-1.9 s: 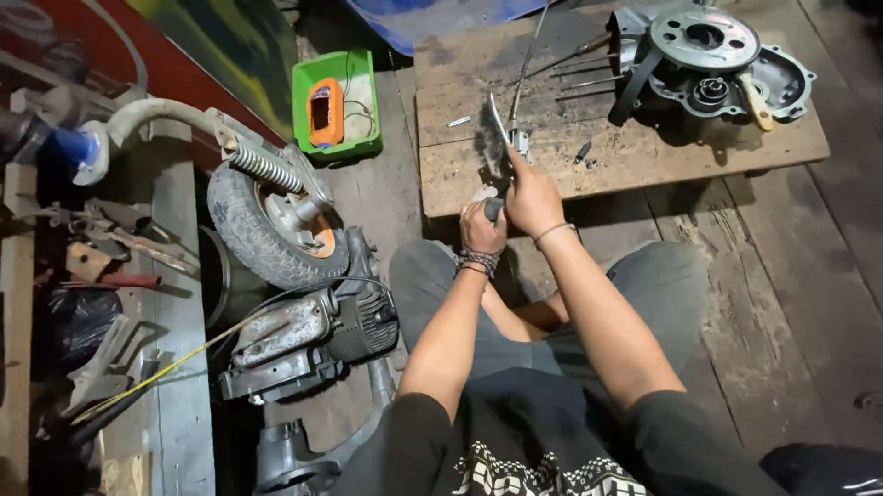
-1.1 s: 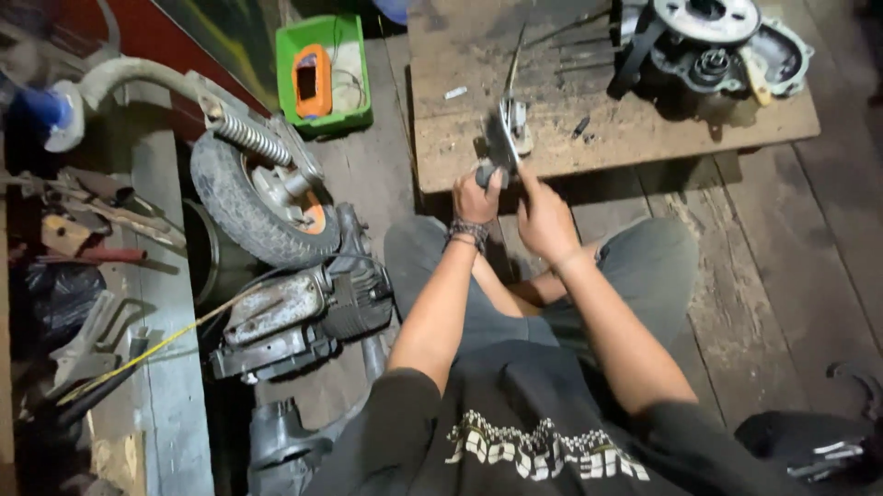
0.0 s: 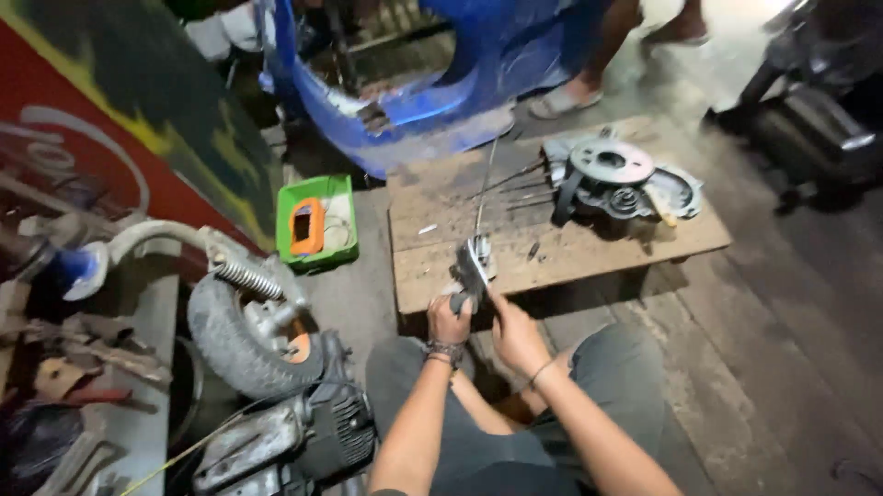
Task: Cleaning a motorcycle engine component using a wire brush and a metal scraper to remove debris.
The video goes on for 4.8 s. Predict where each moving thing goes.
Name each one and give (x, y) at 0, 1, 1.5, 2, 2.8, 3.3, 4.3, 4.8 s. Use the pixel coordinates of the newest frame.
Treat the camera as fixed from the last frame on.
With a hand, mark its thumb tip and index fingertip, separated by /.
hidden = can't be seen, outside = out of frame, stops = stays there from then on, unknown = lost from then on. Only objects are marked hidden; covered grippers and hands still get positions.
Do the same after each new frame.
wire brush with red handle: (477, 274) (480, 257) (475, 256) (474, 262) (480, 247) (473, 240) stops
metal brake pedal assembly with cable: (472, 270) (478, 251) (475, 256) (471, 259) (480, 268) (475, 257) stops
right hand: (496, 306)/(489, 280) (493, 307)/(488, 272) (487, 303)/(481, 267) (489, 307)/(483, 274) (492, 282)/(486, 250) (488, 287)/(482, 253) (481, 283)/(473, 250) (484, 285)/(478, 255)

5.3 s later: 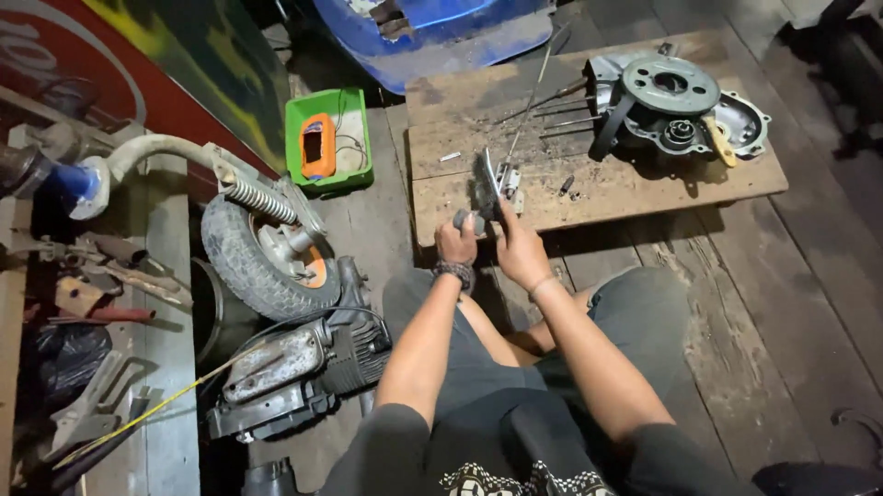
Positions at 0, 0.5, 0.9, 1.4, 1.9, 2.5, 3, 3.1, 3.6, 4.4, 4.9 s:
wire brush with red handle: (491, 186) (497, 192) (487, 165) (494, 194) (501, 211) (496, 203) (545, 208) (511, 198) (512, 146) (512, 183) (496, 192)
metal brake pedal assembly with cable: (497, 194) (497, 199) (487, 194) (498, 206) (496, 200) (500, 204) (490, 202) (485, 199) (480, 201) (497, 202) (494, 210)
left hand: (475, 211)/(468, 228) (489, 232)/(479, 241) (487, 232)/(476, 243) (495, 237)/(485, 241) (501, 239)/(488, 243) (485, 232)/(479, 238) (458, 204)/(458, 230) (459, 205)/(457, 230) (479, 242)/(472, 237) (490, 241)/(482, 243) (492, 243)/(485, 239)
right hand: (503, 233)/(500, 199) (506, 244)/(504, 208) (496, 214)/(495, 180) (507, 242)/(504, 205) (513, 260)/(509, 220) (514, 255)/(507, 217) (552, 260)/(554, 225) (529, 248)/(526, 215) (510, 196)/(523, 162) (510, 239)/(519, 207) (502, 245)/(502, 209)

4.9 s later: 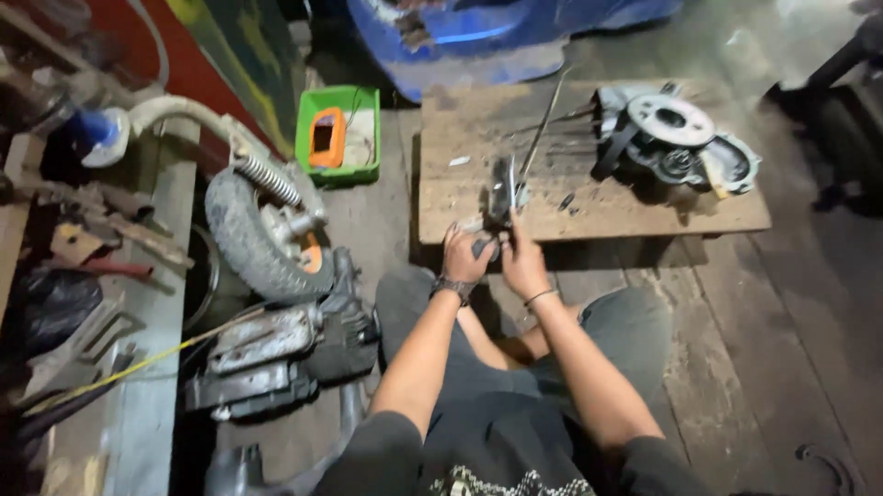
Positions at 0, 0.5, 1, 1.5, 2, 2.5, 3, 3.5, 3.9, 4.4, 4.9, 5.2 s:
wire brush with red handle: (506, 193) (528, 191) (589, 222) (505, 166) (510, 174) (509, 185) (505, 186) (508, 207) (503, 214) (509, 203) (506, 198) (511, 194)
right hand: (506, 245)/(511, 210) (524, 243)/(533, 212) (576, 264)/(596, 233) (518, 216)/(514, 180) (519, 226)/(519, 188) (515, 236)/(515, 201) (511, 240)/(510, 202) (515, 256)/(515, 222) (510, 264)/(510, 228) (516, 254)/(518, 224) (510, 251)/(510, 218) (516, 242)/(517, 209)

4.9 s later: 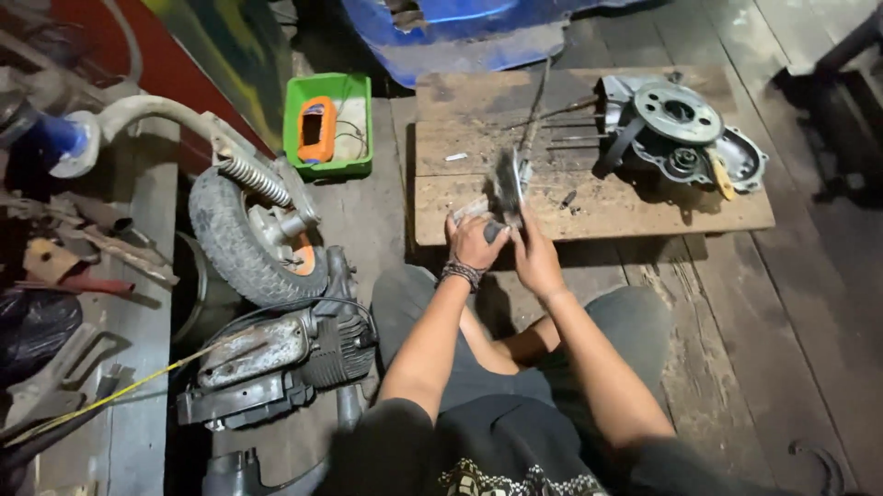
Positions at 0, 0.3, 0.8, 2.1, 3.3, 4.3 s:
wire brush with red handle: (513, 186) (518, 182) (515, 205) (517, 216) (504, 165) (514, 193)
left hand: (509, 226)/(496, 230) (513, 227)/(499, 229) (509, 224)/(491, 224) (507, 227)/(496, 219) (479, 189)/(477, 210) (503, 228)/(490, 233)
right hand: (517, 241)/(517, 206) (524, 231)/(525, 198) (519, 253)/(519, 225) (531, 282)/(530, 245) (526, 215)/(522, 177) (520, 239)/(524, 204)

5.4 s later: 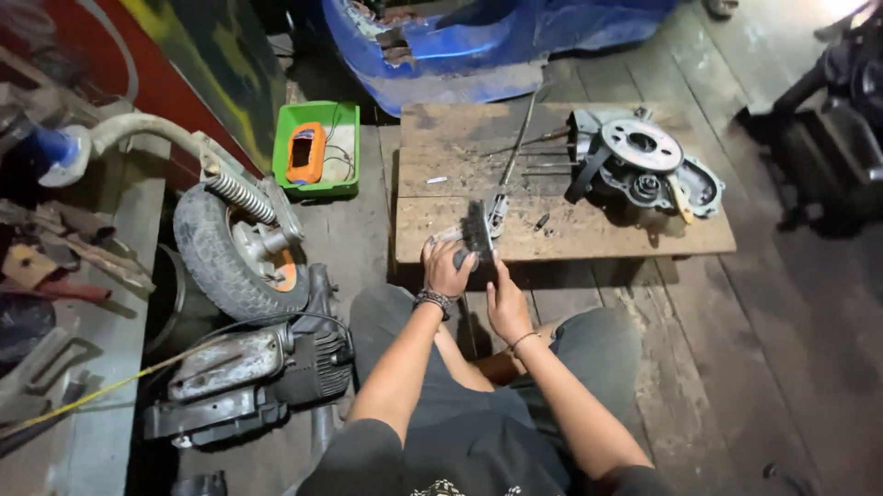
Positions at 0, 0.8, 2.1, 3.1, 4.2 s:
wire brush with red handle: (484, 237) (485, 196) (527, 237) (518, 204) (515, 248)
metal brake pedal assembly with cable: (483, 225) (480, 214) (481, 199) (492, 225) (496, 215)
left hand: (479, 249)/(468, 246) (478, 252)/(468, 249) (459, 211)/(443, 223) (484, 262)/(467, 257) (491, 262)/(471, 250)
right hand: (492, 276)/(495, 248) (490, 241)/(495, 214) (523, 276)/(532, 256) (524, 244)/(530, 226) (527, 281)/(528, 261)

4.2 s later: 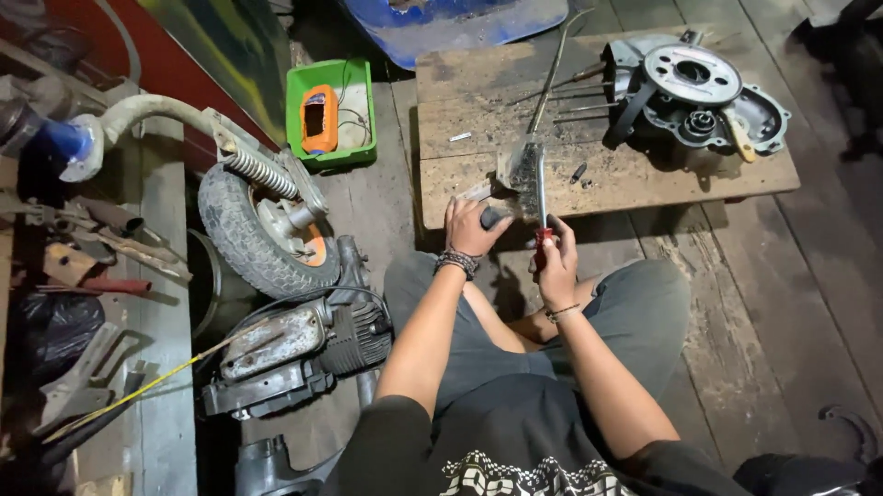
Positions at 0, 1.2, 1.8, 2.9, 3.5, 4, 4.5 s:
wire brush with red handle: (537, 203) (521, 159) (519, 147) (517, 178) (523, 174) (528, 196) (524, 179)
left hand: (512, 219)/(490, 207) (503, 209)/(492, 210) (506, 205)/(491, 203) (504, 208)/(492, 213) (517, 206)/(502, 205) stops
right hand: (550, 237)/(551, 216) (536, 208)/(536, 183) (525, 194)/(523, 186) (530, 216)/(527, 220) (538, 206)/(535, 211) (542, 231)/(540, 232) (540, 216)/(540, 220)

